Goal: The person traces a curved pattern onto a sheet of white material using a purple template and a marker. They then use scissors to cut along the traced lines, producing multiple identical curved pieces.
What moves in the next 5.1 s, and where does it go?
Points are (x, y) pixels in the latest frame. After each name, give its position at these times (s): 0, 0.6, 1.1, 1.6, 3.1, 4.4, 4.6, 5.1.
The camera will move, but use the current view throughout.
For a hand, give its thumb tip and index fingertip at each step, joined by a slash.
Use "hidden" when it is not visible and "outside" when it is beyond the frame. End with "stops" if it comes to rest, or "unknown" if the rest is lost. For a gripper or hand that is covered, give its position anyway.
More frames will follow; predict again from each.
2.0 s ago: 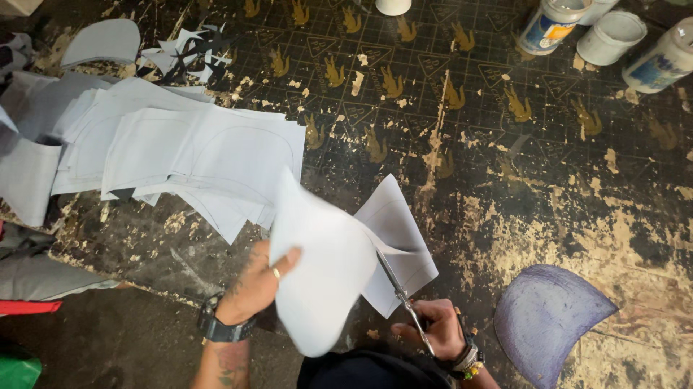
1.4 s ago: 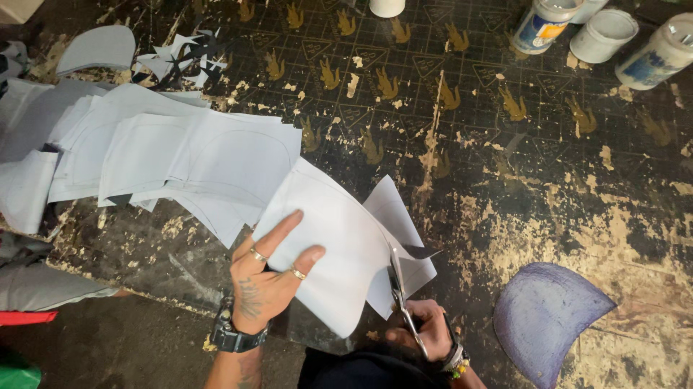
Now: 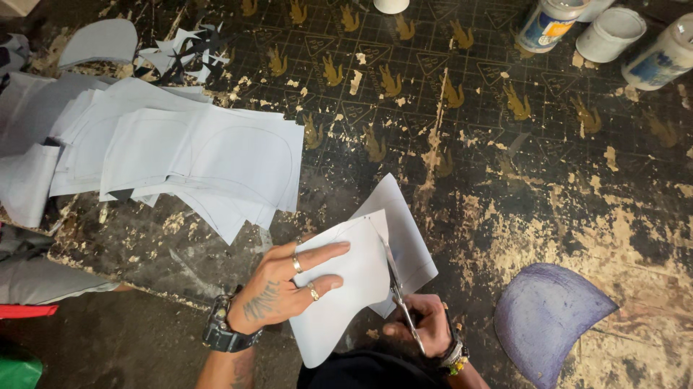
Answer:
metal scissors: (398, 295) (400, 293) (436, 292) (427, 297) (408, 289) (391, 327) (392, 333) (399, 311)
white sheet cut into a curved piece: (338, 283) (342, 298) (281, 185) (339, 245) (370, 221) (362, 284) (376, 280) (325, 237)
left hand: (338, 286)/(343, 247) (347, 301)/(360, 262) (263, 224)/(252, 209) (317, 278)/(309, 251) (392, 241)/(374, 207) (325, 239)/(368, 256) (327, 247)/(375, 251) (328, 250)/(313, 217)
right hand: (385, 327)/(401, 324) (385, 322)/(393, 313) (414, 317)/(420, 316) (409, 320)/(416, 321) (393, 326)/(402, 320) (389, 353)/(403, 331) (392, 368)/(394, 355) (400, 355)/(414, 350)

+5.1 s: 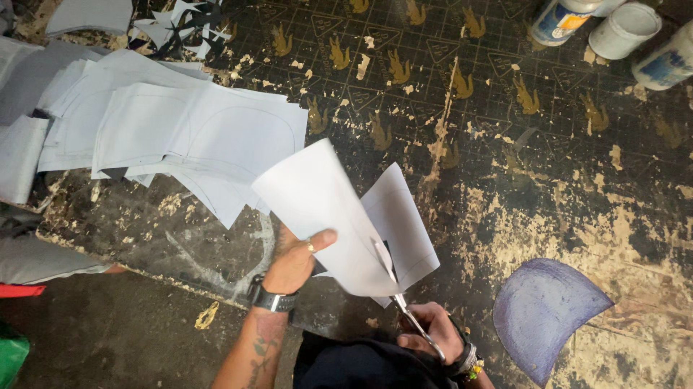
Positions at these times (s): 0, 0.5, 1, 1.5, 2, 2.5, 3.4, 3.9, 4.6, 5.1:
metal scissors: (397, 297) (394, 304) (390, 295) (389, 301) (391, 290) (394, 297) (382, 291) (382, 287) (432, 231) (496, 241)
white sheet cut into a curved piece: (327, 221) (321, 230) (328, 233) (328, 231) (342, 234) (371, 270) (350, 300) (346, 303) (271, 273) (297, 262)
white sheet with traced outline: (401, 225) (401, 225) (401, 225) (401, 225) (401, 225) (401, 225) (401, 225) (401, 225) (373, 232) (435, 241)
left hand: (330, 235)/(316, 200) (333, 238)/(325, 213) (344, 247)/(337, 219) (350, 247)/(340, 220) (359, 258)/(352, 238) (323, 261)/(290, 215) (358, 262)/(345, 222) (358, 272)/(350, 233) (260, 230)/(257, 219) (322, 217)/(327, 194)
right hand: (397, 341)/(411, 336) (392, 340)/(413, 336) (382, 334)/(399, 330) (369, 334)/(388, 333) (368, 322)/(373, 316) (397, 346)/(400, 331) (376, 337)/(387, 316) (374, 324)/(377, 319) (425, 259)/(440, 258) (487, 270)/(498, 273)

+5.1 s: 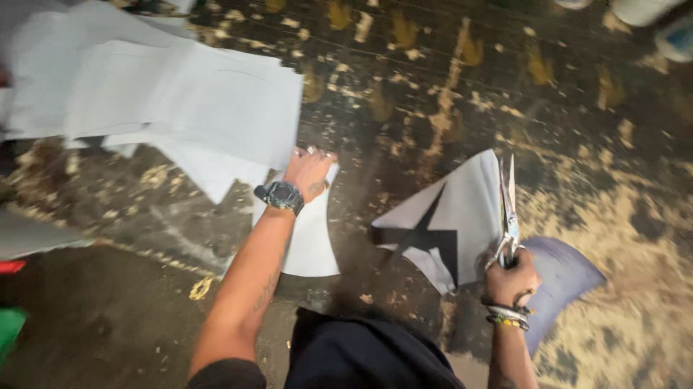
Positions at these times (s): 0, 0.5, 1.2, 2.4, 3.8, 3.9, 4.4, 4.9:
metal scissors: (510, 219) (647, 311) (554, 234) (405, 270) (401, 260) (401, 257) (398, 255) (421, 257)
white sheet with traced outline: (455, 221) (559, 243) (486, 193) (371, 174) (354, 198) (354, 198) (352, 201) (422, 212)
black angular offcut strip: (424, 240) (488, 280) hidden hidden hidden hidden hidden hidden
left hand: (330, 184)/(336, 159) (443, 286)/(464, 275) (406, 238)/(400, 215) (375, 190)/(369, 178) (377, 212)/(371, 202) (378, 212)/(371, 202) (378, 216)/(374, 207) (382, 289)/(389, 277)
right hand: (496, 248)/(508, 252) (583, 297)/(597, 304) (501, 229)/(508, 233) (406, 319)/(393, 298) (385, 294)/(396, 296) (381, 293)/(400, 298) (377, 289)/(387, 290) (402, 292)/(421, 292)

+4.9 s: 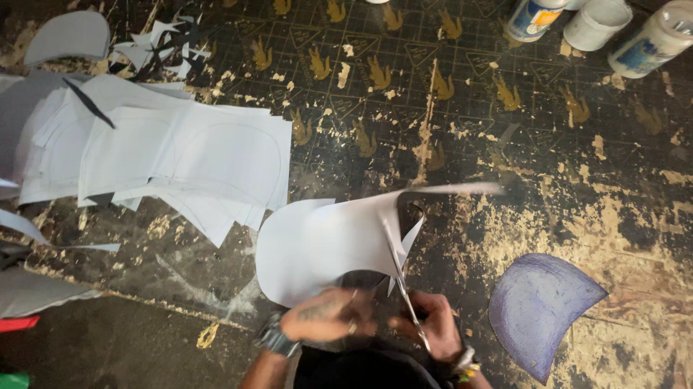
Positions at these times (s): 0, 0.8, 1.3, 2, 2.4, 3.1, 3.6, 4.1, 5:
metal scissors: (401, 283) (394, 319) (411, 300) (393, 296) (394, 299) (389, 299) (394, 288) (391, 285) (375, 311)
white sheet with traced outline: (357, 232) (379, 275) (335, 232) (321, 239) (318, 240) (318, 239) (333, 245) (335, 245) (336, 291)
left hand: (366, 320)/(372, 308) (368, 263)/(403, 264) (319, 236)/(311, 202) (311, 243)/(303, 217) (313, 245)/(307, 225) (316, 249)/(307, 225) (325, 258)/(315, 231) (327, 261)/(320, 236) (337, 275)/(308, 265)
right hand: (388, 321)/(407, 318) (402, 353)/(405, 357) (413, 338)/(406, 329) (404, 345)/(395, 326) (395, 337)/(401, 330) (373, 334)/(388, 333) (376, 326)/(377, 318) (369, 327)/(372, 323) (389, 358)/(376, 345)

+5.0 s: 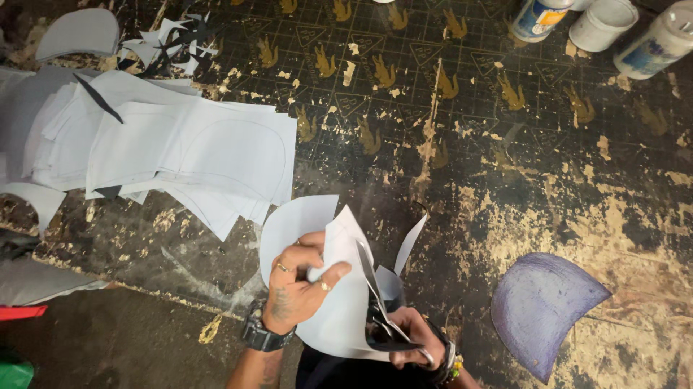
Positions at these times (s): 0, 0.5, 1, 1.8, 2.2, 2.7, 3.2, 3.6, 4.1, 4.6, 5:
metal scissors: (381, 308) (379, 303) (375, 296) (387, 285) (457, 271) (467, 280) (459, 279) (459, 276) (448, 304) (412, 295) (404, 275)
white sheet with traced outline: (344, 286) (341, 287) (338, 283) (339, 296) (340, 216) (391, 247) (389, 250) (387, 258) (384, 205) (388, 193) (389, 197)
left hand: (346, 271)/(318, 259) (342, 262)/(335, 235) (348, 262)/(332, 225) (359, 265)/(356, 226) (280, 194)/(254, 172) (333, 260)/(323, 248) (337, 278)/(327, 236) (345, 293)/(339, 260) (377, 212)/(375, 191) (404, 222)/(383, 191) (403, 226)/(383, 197)
right hand: (394, 356)/(382, 342) (376, 346)/(376, 324) (362, 340)/(373, 331) (379, 327)/(384, 326) (444, 306)/(435, 305) (454, 301)/(446, 306) (442, 303)/(438, 305) (443, 303)/(439, 307) (440, 342)/(428, 323) (413, 335)/(398, 319) (390, 310)/(393, 305)

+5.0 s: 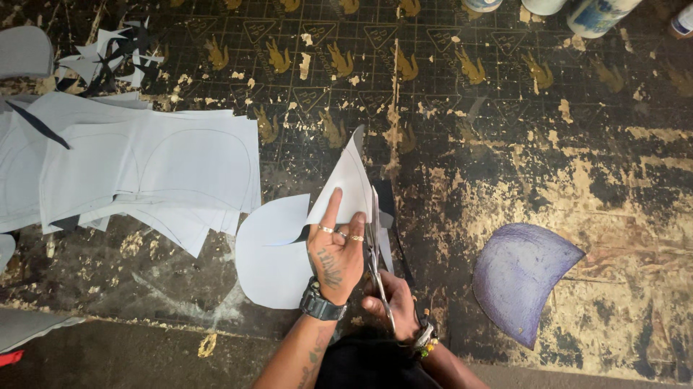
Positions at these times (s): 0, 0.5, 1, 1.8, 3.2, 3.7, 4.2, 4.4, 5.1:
metal scissors: (375, 265) (374, 263) (379, 267) (390, 258) (405, 261) (406, 264) (404, 268) (402, 268) (408, 271)
white sheet with traced outline: (346, 189) (346, 189) (350, 194) (357, 174) (360, 209) (348, 212) (341, 216) (337, 215) (338, 221)
left hand: (362, 217)/(338, 191) (361, 221)/(338, 194) (354, 216)/(335, 192) (362, 236)/(331, 198) (338, 248)/(339, 226) (332, 256)/(307, 210) (315, 264)/(302, 209) (310, 263)/(300, 208) (314, 254)/(307, 211)
right hand: (363, 302)/(369, 296) (358, 295)/(373, 296) (360, 293)/(372, 296) (370, 289)/(379, 290) (387, 291)/(392, 290) (387, 296)/(394, 292) (387, 299)/(396, 296) (386, 301)/(393, 297) (390, 306)/(402, 306)

